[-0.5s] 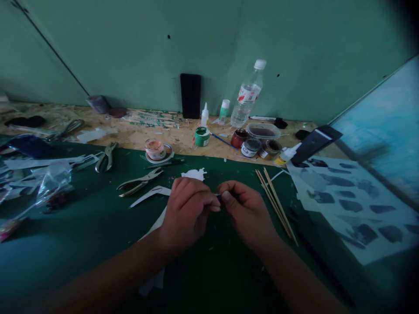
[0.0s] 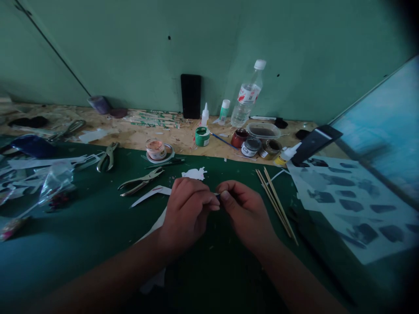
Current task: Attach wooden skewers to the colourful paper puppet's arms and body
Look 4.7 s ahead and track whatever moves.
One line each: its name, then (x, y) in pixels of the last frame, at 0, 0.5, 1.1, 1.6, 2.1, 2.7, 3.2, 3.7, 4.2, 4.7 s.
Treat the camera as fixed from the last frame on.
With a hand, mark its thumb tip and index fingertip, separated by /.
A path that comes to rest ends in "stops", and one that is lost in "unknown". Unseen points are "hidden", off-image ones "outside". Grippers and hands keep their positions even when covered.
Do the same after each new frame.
white paper puppet: (173, 220) (172, 220) (174, 223) (171, 224) (168, 223) (165, 222) (165, 221) (165, 220) (162, 219) (157, 208)
left hand: (209, 197)/(215, 207) (207, 193)/(213, 199) (204, 189)/(203, 187) (209, 198)/(211, 194) (210, 196)/(212, 195) (205, 193)/(213, 190) stops
right hand: (220, 192)/(218, 196) (218, 196)/(215, 195) (212, 198)/(210, 191) (217, 194)/(218, 190) (219, 193)/(221, 190) (219, 192)/(217, 192) (218, 191)/(218, 193) (219, 191)/(218, 194) (217, 190)/(214, 189) (218, 188)/(217, 191)

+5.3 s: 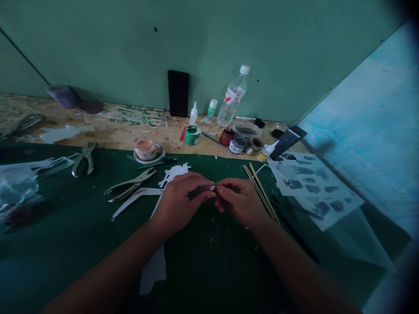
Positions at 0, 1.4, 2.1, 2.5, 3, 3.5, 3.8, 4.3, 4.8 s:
white paper puppet: (160, 214) (156, 213) (157, 210) (158, 212) (157, 212) (155, 212) (152, 213) (149, 217) (148, 230)
wooden skewer: hidden hidden hidden hidden hidden hidden (264, 193) (274, 203) (176, 188)
wooden skewer: hidden hidden hidden hidden hidden hidden (260, 191) (252, 194) (245, 186)
left hand: (214, 193)/(215, 186) (208, 191)/(208, 190) (205, 189)/(208, 188) (207, 191)/(212, 191) (207, 189)/(211, 190) (203, 192)/(207, 194) (204, 192)/(209, 188) (203, 194)/(209, 195) (164, 155)/(175, 156)
right hand: (215, 188)/(213, 190) (214, 189)/(211, 193) (211, 195)/(211, 192) (217, 190)/(213, 191) (215, 190)/(212, 193) (239, 184)/(241, 181) (269, 189)/(270, 193) (263, 185)/(264, 193) (195, 158)/(197, 163)

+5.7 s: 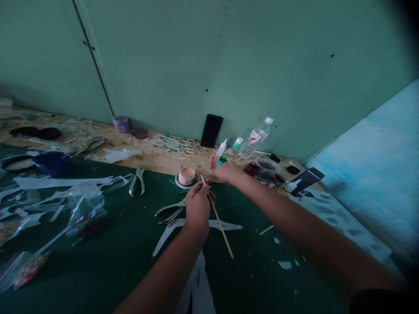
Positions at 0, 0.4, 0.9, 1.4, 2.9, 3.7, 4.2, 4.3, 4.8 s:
wooden skewer: (217, 216) (210, 217) (223, 219) (231, 228) (226, 217) (230, 213) (245, 212) stops
left hand: (209, 183)/(212, 180) (224, 185)/(221, 189) (245, 205)/(242, 212) (252, 209)/(245, 212) (249, 211)/(248, 216) (248, 202)/(249, 204) (256, 213)/(266, 206) (255, 213)/(264, 207) (252, 213)/(254, 217)

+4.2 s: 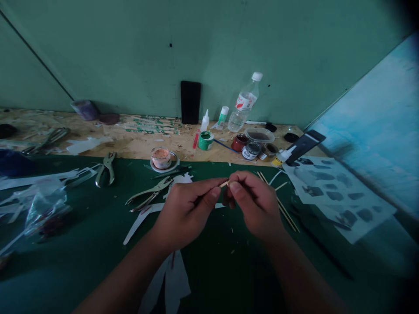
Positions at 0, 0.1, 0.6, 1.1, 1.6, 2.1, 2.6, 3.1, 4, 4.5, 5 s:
wooden skewer: (213, 191) (213, 191) (213, 190) (200, 194) (195, 195) (185, 203) (180, 198) (177, 193) (170, 189) (175, 194) (180, 194)
left hand: (221, 192)/(236, 181) (221, 192)/(235, 183) (218, 192)/(223, 196) (221, 192)/(226, 188) (218, 192)/(221, 195) (216, 195)/(218, 202) (213, 197)/(216, 203) (211, 196)/(219, 194) (208, 189)/(216, 187) (208, 186)/(219, 180) (210, 186)/(221, 182)
right hand: (232, 184)/(229, 191) (232, 184)/(228, 191) (231, 184)/(228, 191) (228, 184)/(225, 190) (224, 189)/(224, 194) (222, 194)/(222, 200) (220, 195)/(219, 200) (220, 198)/(216, 193) (217, 188)/(207, 179) (213, 185)/(208, 175) (216, 186)/(213, 177)

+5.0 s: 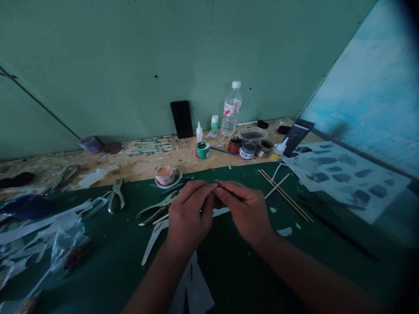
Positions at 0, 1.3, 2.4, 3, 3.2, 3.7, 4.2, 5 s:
white paper puppet: (189, 255) (189, 255) (189, 255) (189, 255) (189, 255) (189, 255) (181, 237) (181, 247)
wooden skewer: (185, 205) (197, 208) (201, 207) (177, 205) (172, 212) (224, 193) (271, 202) (268, 195)
left hand: (211, 192)/(219, 187) (218, 196)/(224, 191) (215, 195)/(221, 191) (214, 197)/(218, 197) (203, 199)/(205, 200) (218, 191)/(219, 194) (226, 217)/(226, 213) (230, 209)/(229, 208)
right hand: (216, 191)/(212, 183) (224, 192)/(220, 187) (225, 188)/(219, 183) (232, 211)/(229, 208) (225, 215)/(215, 180) (229, 203)/(213, 192) (240, 207)/(231, 206) (242, 204)/(234, 204)

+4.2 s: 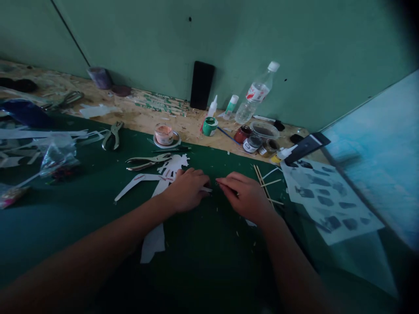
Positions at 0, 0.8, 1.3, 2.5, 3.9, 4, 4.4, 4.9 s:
white paper puppet: (161, 192) (158, 199) (158, 199) (159, 208) stops
wooden skewer: (252, 192) (253, 184) (252, 183) (251, 182) (251, 186) (250, 185) (251, 183) (251, 181)
left hand: (207, 191)/(208, 188) (213, 184)/(213, 183) (213, 181)/(211, 184) (215, 184)/(214, 185) (215, 185)/(216, 186) (216, 187)/(216, 187) (217, 190)/(218, 191) (220, 191)/(217, 187)
right hand: (223, 186)/(215, 183) (226, 183)/(219, 181) (224, 184)/(217, 181) (223, 185)/(216, 181) (223, 189)/(219, 185) (223, 189)/(219, 187) (226, 188)/(222, 190) (224, 185)/(221, 186)

